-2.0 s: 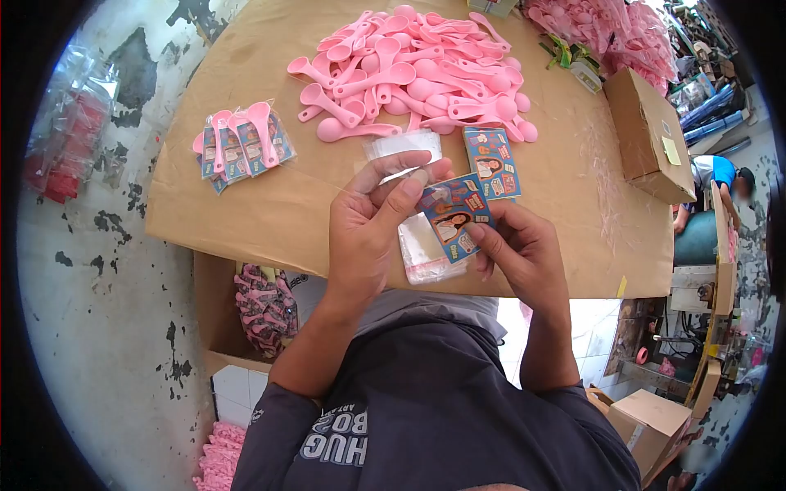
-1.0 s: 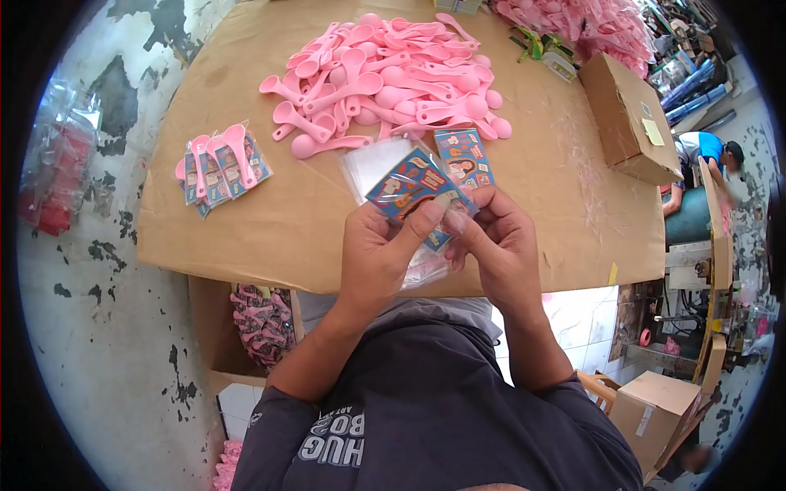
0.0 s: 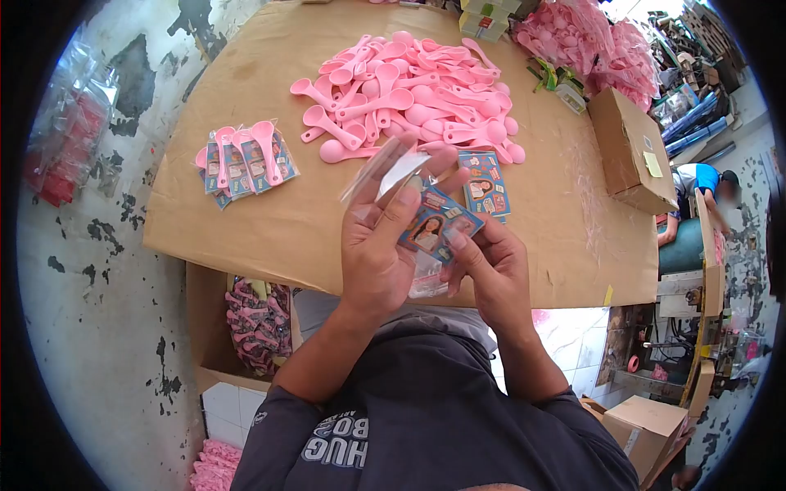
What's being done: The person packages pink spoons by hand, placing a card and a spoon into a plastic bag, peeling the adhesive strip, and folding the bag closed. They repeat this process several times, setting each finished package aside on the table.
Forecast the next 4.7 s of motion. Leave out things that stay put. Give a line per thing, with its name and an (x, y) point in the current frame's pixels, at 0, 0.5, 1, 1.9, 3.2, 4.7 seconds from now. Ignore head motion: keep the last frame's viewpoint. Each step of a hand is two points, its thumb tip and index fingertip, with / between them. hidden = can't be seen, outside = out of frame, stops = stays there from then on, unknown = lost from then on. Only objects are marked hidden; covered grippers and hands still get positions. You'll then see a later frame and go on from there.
blue printed card: (440, 226) (410, 207) (401, 229) (306, 213) (377, 209) (435, 249)
clear plastic bag: (408, 196) (401, 201) (415, 241) (322, 220) (391, 220) (438, 224)
pink plastic spoon: hidden hidden hidden (451, 132) (380, 209) (440, 210)
left hand: (408, 183)/(408, 133) (425, 205)/(424, 157) (388, 195)/(382, 131) (266, 181)/(286, 156) (322, 175)/(361, 148) (445, 215)/(442, 176)
right hand: (454, 230)/(453, 233) (431, 230)/(430, 222) (424, 250)/(432, 251) (465, 135)/(450, 116) (432, 245)/(442, 226) (475, 206)/(502, 167)

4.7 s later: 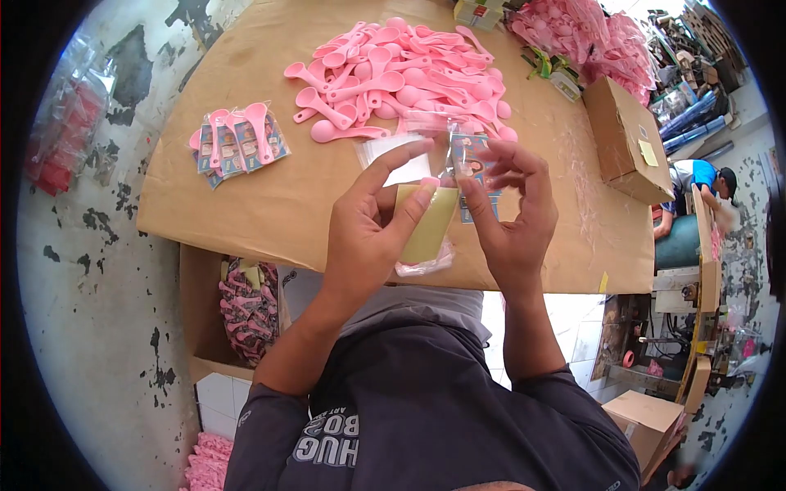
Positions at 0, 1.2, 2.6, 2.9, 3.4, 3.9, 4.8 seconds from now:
blue printed card: (424, 223) (418, 218) (440, 223) (286, 134) (277, 157) stops
clear plastic bag: (426, 199) (419, 208) (441, 219) (291, 132) (277, 155) stops
pink plastic spoon: (429, 184) (425, 188) (448, 185) (300, 124) (278, 149) stops
blue printed card: (474, 166) (474, 166) (474, 166) (474, 166) (474, 166) (474, 166) (457, 188)
clear plastic bag: hidden hidden hidden (403, 203) (408, 204) (400, 225) (389, 181)
left hand: (431, 185)/(429, 148) (414, 185)/(419, 171) (422, 216)/(426, 178) (295, 150)/(297, 119) (361, 186)/(372, 191) (397, 194)/(404, 200) (392, 193)/(389, 186)
right hand: (464, 178)/(491, 140) (466, 187)/(458, 167) (462, 191)/(489, 150) (425, 232)/(434, 196) (438, 207)/(443, 200) (464, 196)/(473, 188) (494, 182)/(491, 183)

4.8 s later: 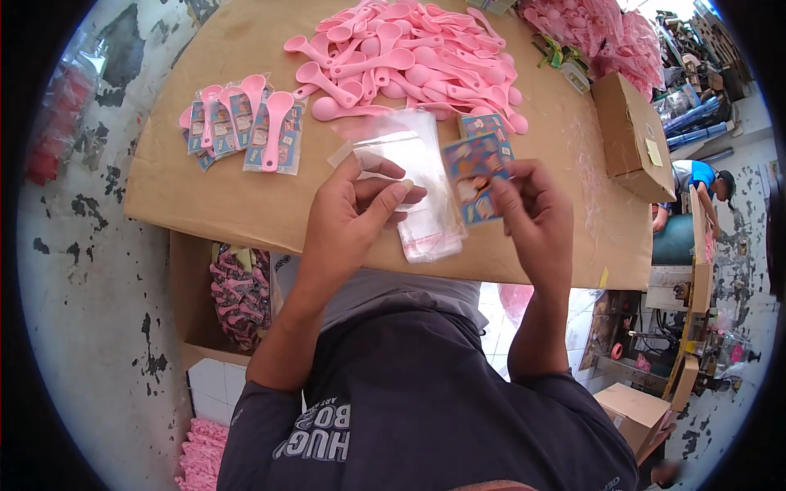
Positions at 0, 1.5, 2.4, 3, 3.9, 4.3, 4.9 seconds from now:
blue printed card: (478, 178) (462, 251) (491, 211) (513, 252) (480, 151) (337, 109) (312, 105)
clear plastic bag: (399, 166) (420, 190) (454, 177) (485, 250) (464, 176) (352, 144) (339, 127)
left hand: (402, 179)/(398, 171) (428, 189)/(435, 163) (484, 220)/(484, 190) (498, 214)/(494, 134) (483, 144)/(490, 122) (319, 81)/(355, 67) (279, 85)/(319, 61)
right hand: (511, 173)/(506, 173) (479, 232)/(474, 226) (505, 220)/(487, 200) (490, 250)/(496, 246) (484, 207)/(525, 170) (512, 128)/(511, 109) (545, 90)/(546, 73)

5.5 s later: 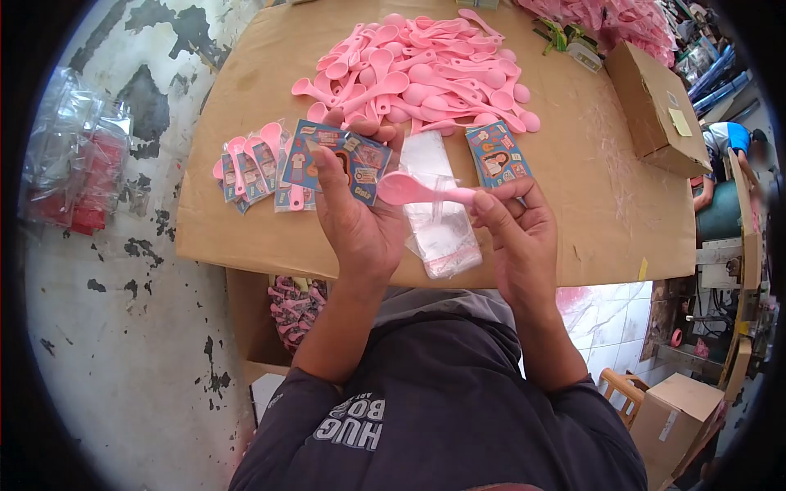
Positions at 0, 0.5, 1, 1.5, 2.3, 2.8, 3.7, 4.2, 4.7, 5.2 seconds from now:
blue printed card: (338, 162) (344, 157) (373, 166) (388, 162) (396, 168) (374, 167) (424, 184) (448, 221) (463, 233) (470, 238)
clear plastic bag: (375, 178) (381, 170) (390, 178) (401, 181) (408, 189) (391, 192) (441, 225) (450, 193) (468, 212) (477, 215)
pink plastic spoon: (424, 193) (432, 179) (380, 168) (390, 160) (396, 165) (374, 164) (424, 181) (453, 176) (472, 198) (487, 211)
left hand: (308, 152)/(337, 108) (320, 142)/(344, 105) (359, 146)/(391, 118) (379, 134)/(408, 119) (399, 142)/(432, 127) (367, 138)/(405, 121) (422, 159)/(462, 152) (442, 177)/(445, 138) (468, 201)/(464, 140) (478, 213)/(476, 153)
right hand: (487, 195)/(493, 192) (494, 189)/(499, 182) (437, 197)/(452, 181) (451, 222)/(448, 209) (439, 220)/(439, 200) (462, 218)/(446, 187) (457, 211)/(432, 195) (464, 195)/(476, 145) (488, 158)/(489, 132) (565, 131)/(574, 115)

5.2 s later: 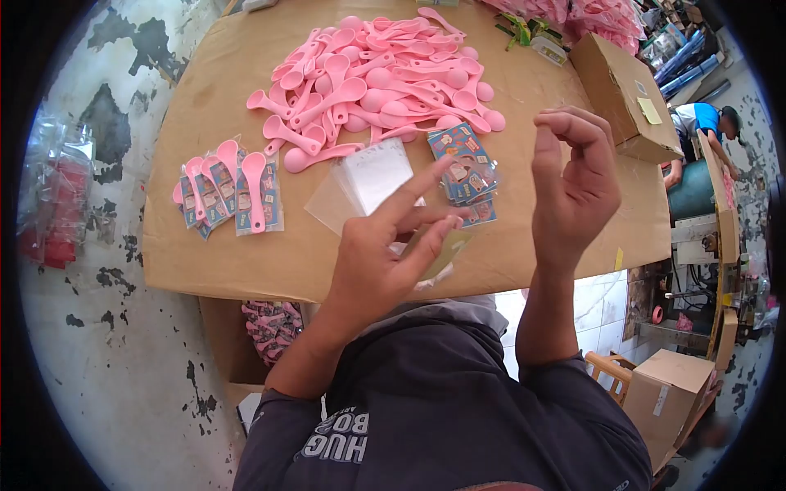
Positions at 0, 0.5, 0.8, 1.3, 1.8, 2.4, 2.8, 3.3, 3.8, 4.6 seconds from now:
blue printed card: (440, 252) (430, 241) (430, 242) (418, 242) (425, 244) (400, 219) (415, 227) (423, 252) (435, 258) (409, 229)
clear plastic bag: (445, 227) (432, 217) (434, 220) (422, 216) (429, 220) (397, 200) (408, 207) (416, 224) (435, 235) (409, 226)
pink plastic spoon: (456, 222) (442, 212) (442, 218) (427, 205) (437, 216) (396, 183) (413, 190) (422, 206) (439, 208) (405, 189)
left hand: (446, 225)/(440, 161) (433, 215)/(428, 150) (433, 217)/(428, 159) (417, 203)/(409, 142) (426, 219)/(423, 167) (377, 183)/(375, 161) (395, 195)/(392, 171) (406, 203)/(395, 177) (418, 212)/(402, 172) (367, 211)/(377, 199)
right hand: (536, 133)/(545, 116) (454, 159)/(453, 139) (473, 157)/(477, 141) (455, 166)/(455, 138) (518, 141)/(523, 126) (612, 156)/(603, 140) (590, 133)/(586, 131) (597, 188)/(584, 173) (470, 233)/(458, 200) (445, 185)/(430, 192)

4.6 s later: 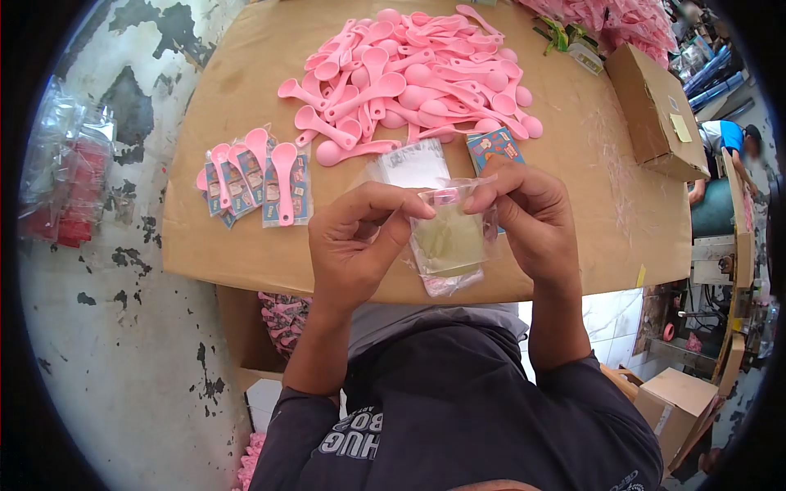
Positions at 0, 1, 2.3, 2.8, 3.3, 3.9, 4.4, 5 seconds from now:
blue printed card: (450, 237) (311, 202) (271, 188) stops
clear plastic bag: (450, 233) (312, 195) (271, 186) stops
pink plastic spoon: (447, 195) (305, 204) (269, 181) stops
blue printed card: (495, 151) (495, 151) (495, 151) (495, 151) (509, 164) (462, 209) (489, 204) (487, 196)
clear plastic bag: hidden hidden (382, 218) (402, 219) (365, 184) (377, 186) (368, 177) (410, 182)
left hand: (407, 215)/(418, 203) (308, 194)/(300, 164) (372, 257)/(381, 240) (419, 235)/(433, 233) (396, 208)/(398, 175) (374, 181)/(384, 163) (396, 196)/(412, 194) (412, 181)/(417, 158)
right hand: (488, 194)/(473, 201) (490, 197)/(502, 163) (451, 254)/(453, 241) (440, 281)/(442, 261) (514, 170)/(524, 170) (470, 222)/(468, 211) (497, 218)/(496, 210) (494, 209)/(489, 201)

